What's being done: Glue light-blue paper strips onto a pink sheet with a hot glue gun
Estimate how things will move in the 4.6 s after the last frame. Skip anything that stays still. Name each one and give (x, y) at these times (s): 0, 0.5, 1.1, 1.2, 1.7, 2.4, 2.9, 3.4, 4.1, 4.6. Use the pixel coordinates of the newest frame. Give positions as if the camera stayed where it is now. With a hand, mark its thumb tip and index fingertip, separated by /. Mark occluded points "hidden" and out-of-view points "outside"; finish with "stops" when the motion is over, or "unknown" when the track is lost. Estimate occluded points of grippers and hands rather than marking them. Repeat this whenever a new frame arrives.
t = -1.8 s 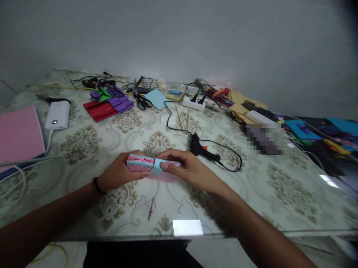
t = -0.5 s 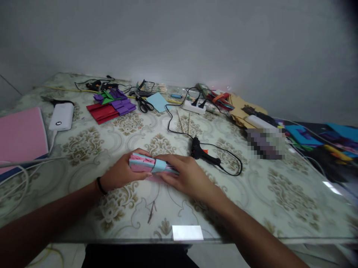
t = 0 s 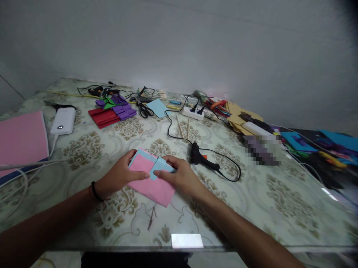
pink and light-blue paper wallet: (152, 177) (148, 188) (147, 184) (147, 184) (148, 175) (146, 164) (145, 165) (146, 185) (146, 183) (144, 171)
left hand: (150, 174)/(144, 159) (147, 183)/(146, 169) (145, 179)/(143, 166) (145, 179)/(143, 167) (145, 170)/(141, 152) (143, 172)/(142, 168) (142, 173)/(142, 168) (138, 174)/(144, 177) (142, 187)/(146, 181) (148, 175)/(149, 165)
right hand: (154, 172)/(158, 168) (150, 183)/(150, 171) (154, 168)/(158, 168) (154, 168)/(158, 168) (155, 170)/(157, 158) (150, 172)/(147, 160) (149, 176)/(143, 173) (157, 182)/(147, 171) (156, 183)/(151, 176) (150, 176)/(149, 172)

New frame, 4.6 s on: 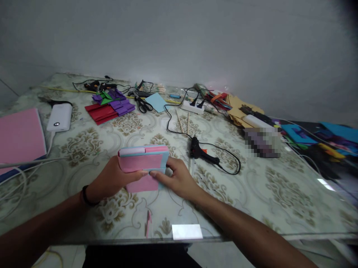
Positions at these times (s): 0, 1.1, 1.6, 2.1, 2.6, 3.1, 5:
pink and light-blue paper wallet: (144, 167) (143, 166) (140, 174) (138, 186) (134, 198) (147, 164) (149, 166)
left hand: (147, 171)/(148, 161) (145, 169)/(145, 164) (146, 168)/(141, 153) (144, 185)/(147, 167) unknown
right hand: (150, 172)/(149, 168) (149, 171)/(147, 165) (149, 168)/(150, 162) (147, 188)/(148, 152) (143, 197)/(141, 175) (149, 166)/(154, 153) unknown

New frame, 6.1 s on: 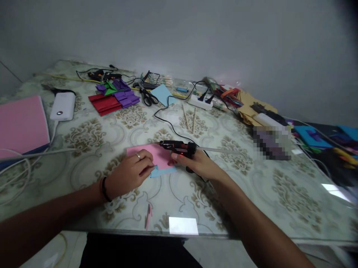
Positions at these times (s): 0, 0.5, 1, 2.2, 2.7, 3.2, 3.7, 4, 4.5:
black hot glue gun: (181, 149) (183, 153) (199, 158) (189, 164) (191, 164) (190, 162) (191, 161) (189, 163) (188, 163)
left hand: (153, 166)/(152, 167) (154, 166)/(149, 170) (155, 174)/(156, 177) (156, 173)/(154, 180) stops
right hand: (171, 155)/(169, 158) (174, 159)/(174, 163) (199, 168)/(192, 172) (182, 177)/(180, 176) (185, 179)/(181, 177) (184, 176)/(180, 174) (185, 173)/(178, 170) (183, 177)/(178, 174) (180, 177)/(178, 175)

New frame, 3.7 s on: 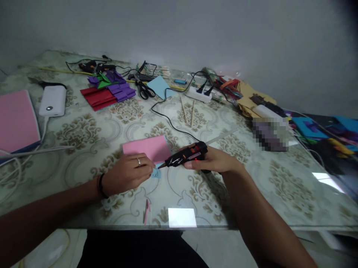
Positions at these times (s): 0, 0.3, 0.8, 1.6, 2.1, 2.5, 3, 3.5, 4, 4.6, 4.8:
black hot glue gun: (189, 155) (186, 157) (186, 157) (187, 155) (189, 156) (190, 155) (200, 133) (194, 136) stops
left hand: (154, 171)/(150, 176) (154, 169)/(151, 175) (153, 169)/(149, 176) (152, 170)/(148, 177) (151, 169)/(148, 177) (152, 169)/(148, 177) (152, 168)/(148, 175) (150, 165)/(147, 171) (148, 164)/(146, 166) (149, 162)/(143, 163) (148, 162)/(143, 163)
right hand: (183, 168)/(175, 165) (181, 172)/(176, 169) (178, 172)/(176, 170) (179, 169)/(174, 165) (182, 171)/(179, 168) (184, 169)/(178, 166) (189, 138)/(196, 136) (170, 158)/(169, 156) (156, 169)/(157, 163) (156, 163)/(159, 167) (156, 163)/(158, 166)

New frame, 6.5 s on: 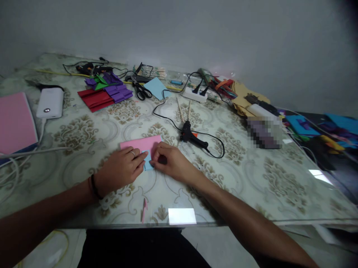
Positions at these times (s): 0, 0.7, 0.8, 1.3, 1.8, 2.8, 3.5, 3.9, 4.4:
left hand: (144, 161)/(149, 155) (142, 160)/(144, 155) (142, 160)/(144, 156) (143, 160)/(143, 156) (143, 160)/(145, 154) (142, 161)/(146, 155) (142, 161)/(147, 155) (142, 160)/(146, 156) (142, 164)/(147, 163)
right hand: (152, 162)/(156, 164) (150, 163)/(143, 155) (150, 163)/(143, 155) (150, 164)/(145, 158) (149, 167)/(145, 153) (151, 169)/(148, 166) (150, 165)/(147, 161) (150, 163)/(146, 157) (149, 162)/(145, 155)

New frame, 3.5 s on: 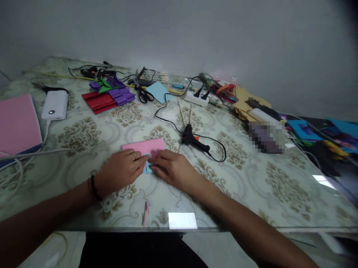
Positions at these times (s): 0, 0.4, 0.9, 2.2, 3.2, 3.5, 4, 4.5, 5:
left hand: (144, 163)/(149, 158) (145, 163)/(148, 158) (144, 167)/(149, 165) (145, 168)/(146, 163) (145, 174)/(146, 164) (145, 174)/(148, 165) (135, 151)/(137, 142) (136, 152)/(138, 144) (138, 158)/(140, 147)

